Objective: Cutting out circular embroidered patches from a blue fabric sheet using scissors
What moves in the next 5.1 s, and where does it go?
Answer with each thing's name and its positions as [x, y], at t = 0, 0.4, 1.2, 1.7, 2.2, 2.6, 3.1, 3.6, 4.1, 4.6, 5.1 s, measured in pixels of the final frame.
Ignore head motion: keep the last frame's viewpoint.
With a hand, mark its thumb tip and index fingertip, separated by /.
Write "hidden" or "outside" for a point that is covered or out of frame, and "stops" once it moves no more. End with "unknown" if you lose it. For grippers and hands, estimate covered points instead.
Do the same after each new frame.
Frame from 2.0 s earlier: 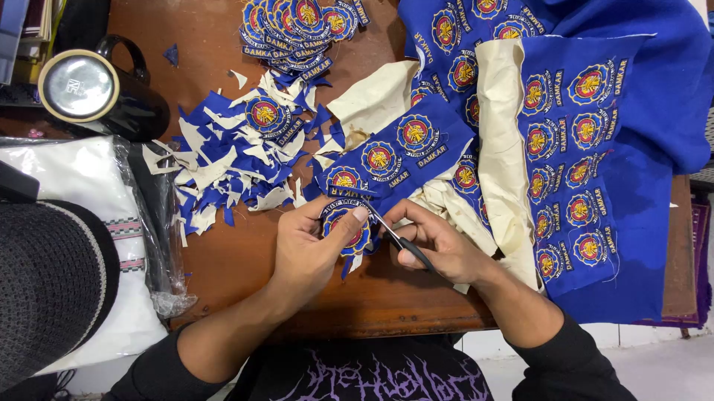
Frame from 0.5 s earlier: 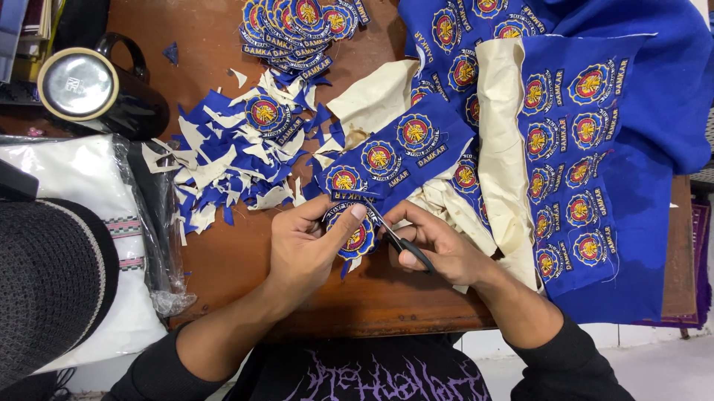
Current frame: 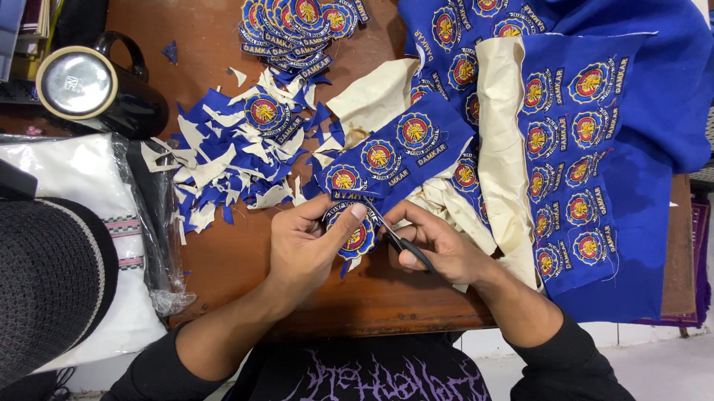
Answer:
left hand: [358, 214]/[360, 207] [363, 215]/[367, 210] [361, 214]/[365, 209] [365, 213]/[366, 211] [366, 215]/[367, 212] [365, 213]/[365, 212] [363, 214]/[363, 214] [368, 217]/[368, 217] [369, 213]/[370, 214] [367, 220]/[366, 222] [368, 221]/[369, 221]

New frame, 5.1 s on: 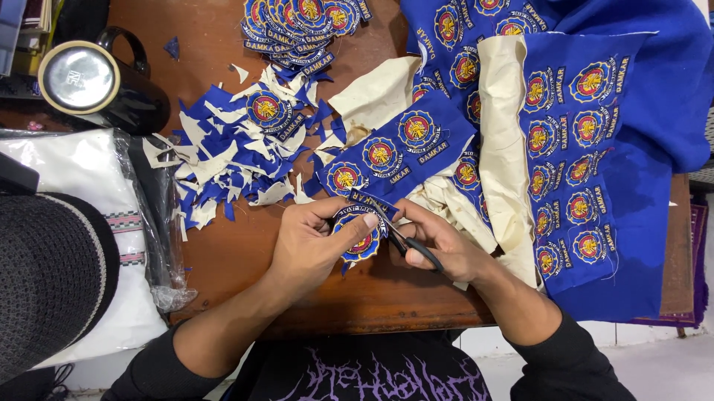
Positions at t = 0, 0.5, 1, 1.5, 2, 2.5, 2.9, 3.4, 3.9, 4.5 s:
round embroidered DAMKAR patch: [359, 231] [364, 232] [366, 226] [372, 211] [367, 222] [369, 233] [372, 233] [379, 236] [387, 240] [378, 238]
left hand: [371, 218]/[371, 218] [347, 211]/[359, 218] [349, 205]/[356, 191] [352, 222]/[358, 196] [367, 203]/[347, 182] [363, 209]/[362, 216] [363, 211]/[364, 217] [371, 214]/[371, 217] [372, 220]/[373, 224] [311, 201]/[361, 199]
right hand: [409, 261]/[388, 233] [415, 260]/[393, 231] [410, 256]/[396, 226] [406, 240]/[399, 213] [406, 244]/[397, 221] [409, 256]/[391, 229] [408, 254]/[390, 225] [408, 256]/[388, 224] [406, 259]/[387, 218] [406, 258]/[384, 227]

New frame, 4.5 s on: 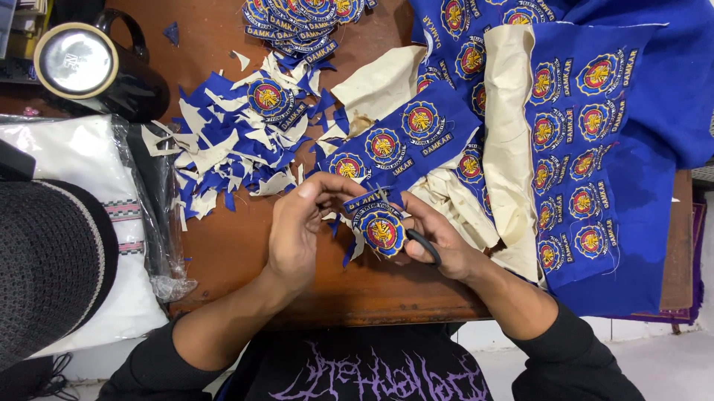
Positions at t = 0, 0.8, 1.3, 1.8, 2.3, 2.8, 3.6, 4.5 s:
black-handled scissors: [409, 231] [406, 230] [406, 229] [409, 231] [418, 239] [410, 243] [401, 234] [391, 231]
round embroidered DAMKAR patch: [380, 227] [378, 229] [381, 230] [379, 229] [396, 223] [401, 217] [403, 209] [349, 212]
left hand: [312, 189]/[363, 188] [343, 205]/[364, 194] [364, 196]/[363, 197] [361, 185]/[367, 199] [370, 204]/[375, 208] [373, 209]/[376, 214] [366, 203]/[371, 215] [360, 202]/[359, 192]
right hand: [409, 248]/[386, 217] [406, 247]/[384, 222] [408, 247]/[386, 222] [403, 245]/[380, 202] [404, 250]/[378, 207] [398, 256]/[381, 216] [402, 247]/[388, 256] [386, 248]/[380, 215]

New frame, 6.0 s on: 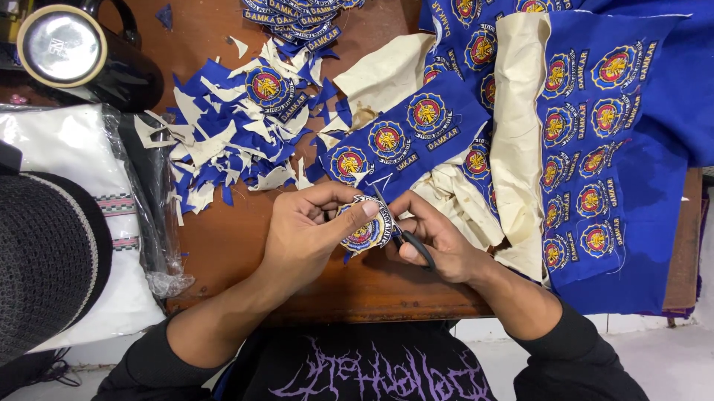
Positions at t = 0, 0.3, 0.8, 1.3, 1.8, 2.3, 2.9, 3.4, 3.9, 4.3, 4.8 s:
black-handled scissors: [400, 232] [400, 232] [398, 231] [395, 214] [421, 186] [421, 191] [404, 218] [437, 191] [447, 178] [448, 179] [442, 188]
round embroidered DAMKAR patch: [364, 225] [364, 225] [363, 224] [361, 218] [357, 220] [348, 224] [356, 219] [409, 201] [415, 190] [416, 188] [411, 193]
left hand: [374, 207]/[372, 204] [375, 205]/[373, 204] [374, 205]/[371, 204] [371, 200]/[367, 200] [373, 199]/[356, 206] [356, 192]/[340, 214] [356, 189]/[344, 213] [396, 212]/[390, 201] [395, 221]/[381, 191] [376, 196]/[373, 183] [379, 199]/[378, 180]
right hand: [402, 251]/[385, 224] [399, 252]/[383, 224] [393, 250]/[383, 224] [390, 232]/[386, 211] [412, 202]/[410, 180] [405, 208]/[408, 179] [389, 237]/[401, 195] [408, 206]/[426, 168] [418, 190]/[438, 167] [422, 188]/[444, 168] [414, 193]/[436, 170]

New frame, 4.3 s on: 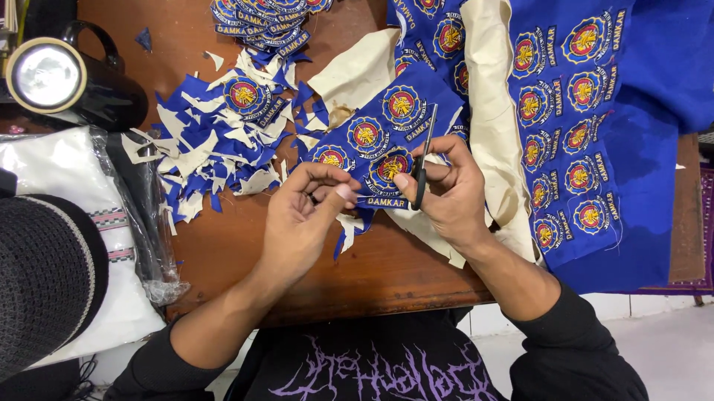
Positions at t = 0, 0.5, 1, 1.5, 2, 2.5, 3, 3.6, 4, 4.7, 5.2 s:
black-handled scissors: [421, 167] [414, 176] [408, 183] [413, 181] [408, 185] [412, 184] [415, 184] [410, 189] [412, 184] [387, 179] [373, 183]
round embroidered DAMKAR patch: [388, 178] [383, 183] [379, 190] [382, 186] [379, 191] [382, 191] [382, 192] [379, 195] [380, 189] [334, 145] [330, 150]
left hand: [347, 188]/[344, 176] [351, 192]/[350, 173] [363, 204]/[355, 171] [352, 193]/[351, 170] [364, 208]/[357, 179] [362, 209]/[357, 186] [367, 217]/[360, 188] [370, 217]/[362, 191] [360, 206]/[361, 187] [332, 183]/[311, 166] [335, 184]/[314, 171]
right hand: [396, 178]/[416, 156] [387, 183]/[407, 159] [386, 191]/[405, 165] [390, 187]/[409, 163] [383, 194]/[403, 168] [389, 191]/[408, 165] [387, 195]/[407, 169] [383, 196]/[404, 171] [385, 190]/[407, 165] [390, 195]/[399, 151] [392, 193]/[374, 179]

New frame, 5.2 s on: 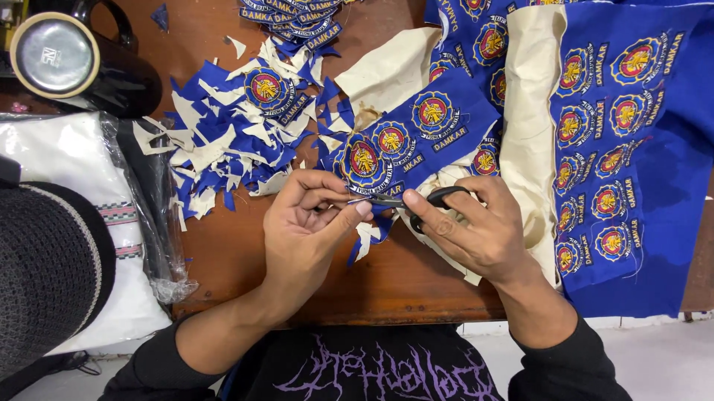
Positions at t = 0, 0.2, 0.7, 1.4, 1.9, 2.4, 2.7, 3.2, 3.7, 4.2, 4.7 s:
round embroidered DAMKAR patch: [364, 166] [362, 164] [366, 165] [370, 169] [368, 168] [370, 168] [368, 169] [367, 170] [365, 169] [387, 185] [389, 188]
left hand: [366, 204]/[344, 187] [365, 202]/[345, 187] [366, 204]/[346, 189] [368, 208]/[347, 190] [368, 208]/[347, 190] [366, 208]/[346, 190] [370, 209]/[349, 191] [369, 209]/[349, 191] [367, 208]/[348, 190] [365, 205]/[364, 190] [363, 205]/[366, 178]
right hand: [424, 216]/[408, 201] [425, 212]/[408, 199] [422, 211]/[406, 200] [429, 207]/[409, 202] [435, 201]/[410, 200] [438, 200]/[411, 199] [440, 202]/[411, 199] [437, 208]/[411, 203] [440, 201]/[413, 200] stops

